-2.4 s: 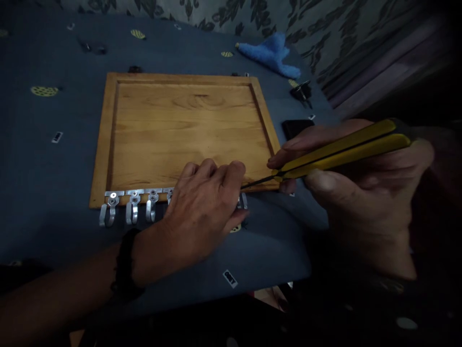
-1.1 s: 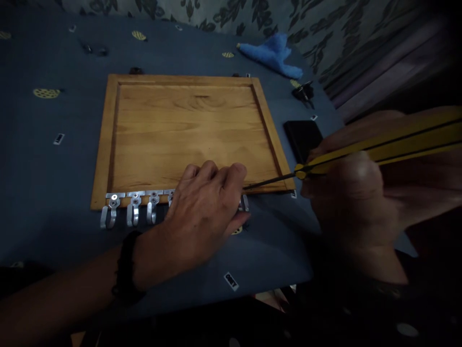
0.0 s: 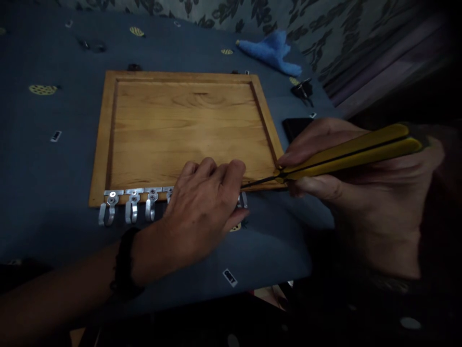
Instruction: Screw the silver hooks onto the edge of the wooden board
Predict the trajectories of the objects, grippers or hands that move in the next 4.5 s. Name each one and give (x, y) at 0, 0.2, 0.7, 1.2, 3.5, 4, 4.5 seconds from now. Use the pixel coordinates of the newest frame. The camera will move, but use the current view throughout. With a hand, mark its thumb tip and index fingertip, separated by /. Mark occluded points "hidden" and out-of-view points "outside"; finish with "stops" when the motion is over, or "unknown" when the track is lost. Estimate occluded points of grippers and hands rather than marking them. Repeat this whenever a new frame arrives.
yellow and black screwdriver: (339, 157) (334, 156) (337, 163) (364, 151) (360, 153) (344, 157) (344, 169)
right hand: (281, 181)/(287, 170) (276, 174)/(287, 170) (267, 176)/(283, 183) (311, 150)/(328, 164) (297, 160)/(301, 158) (284, 164)/(285, 168) (271, 181)/(285, 181)

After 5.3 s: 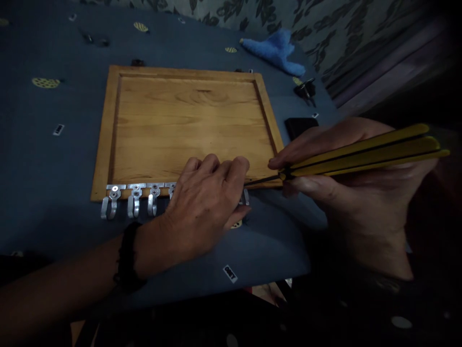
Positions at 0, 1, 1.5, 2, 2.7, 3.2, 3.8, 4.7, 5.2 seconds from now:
yellow and black screwdriver: (348, 159) (339, 150) (332, 159) (334, 160) (338, 161) (348, 153) (363, 141) (342, 152) (335, 158)
right hand: (274, 178)/(297, 165) (268, 171)/(275, 168) (253, 173)/(266, 168) unknown

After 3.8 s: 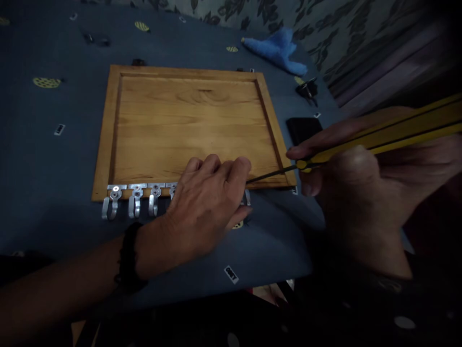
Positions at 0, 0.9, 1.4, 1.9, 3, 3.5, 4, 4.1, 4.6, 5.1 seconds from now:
yellow and black screwdriver: (368, 141) (347, 152) (338, 158) (360, 145) (344, 156) (340, 158) (363, 144) (358, 146) (347, 155) (342, 151)
right hand: (324, 145)/(307, 146) (298, 167)/(294, 147) (275, 166)/(277, 160) (318, 151)/(300, 153) (280, 172)/(287, 172) (264, 171)/(275, 156) (300, 157)/(302, 150) (291, 157)/(290, 153) (281, 167)/(284, 166) (281, 173)/(284, 173)

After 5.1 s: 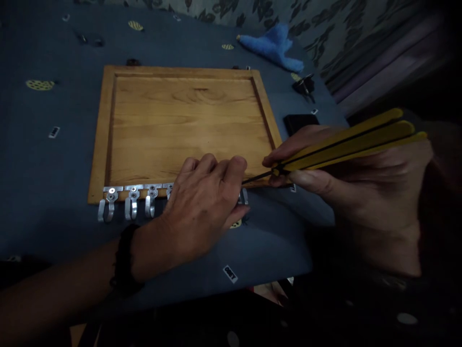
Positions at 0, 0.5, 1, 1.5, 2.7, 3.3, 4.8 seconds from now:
yellow and black screwdriver: (336, 147) (331, 149) (341, 147) (352, 145) (343, 167) (332, 161) (330, 142)
left hand: (239, 203)/(239, 176) (239, 202)/(239, 174) (237, 201)/(238, 178) (238, 201)/(238, 175) (239, 201)/(239, 177) (240, 202)/(239, 177) (317, 163)/(388, 118)
right hand: (277, 171)/(279, 170) (262, 166)/(274, 166) unknown

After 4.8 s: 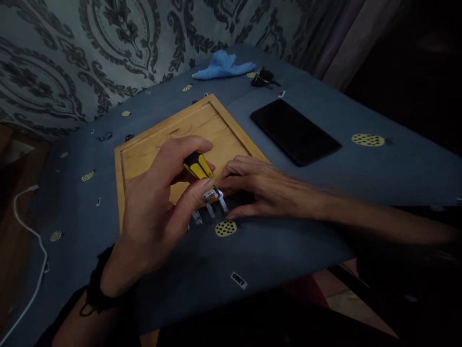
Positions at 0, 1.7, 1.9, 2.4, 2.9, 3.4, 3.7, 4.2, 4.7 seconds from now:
yellow and black screwdriver: (201, 169) (181, 162) (187, 164) (193, 166) (196, 164) (201, 162) (201, 171) (194, 173) (182, 169)
left hand: (210, 179)/(218, 147) (191, 169)/(188, 135) (204, 171)/(205, 143) (205, 174)/(211, 145) (209, 177)/(216, 141) (210, 174)/(225, 142) (221, 185)/(230, 165) (219, 181)/(201, 173) (205, 177)/(194, 154)

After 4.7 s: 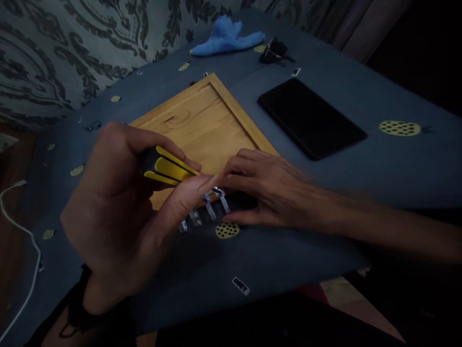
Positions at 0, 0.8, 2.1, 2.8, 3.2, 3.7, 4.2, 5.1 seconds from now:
yellow and black screwdriver: (172, 170) (184, 169) hidden (183, 171) (195, 180) (189, 172) (191, 175) (177, 172)
left hand: (203, 179)/(187, 149) (205, 190)/(216, 145) unknown

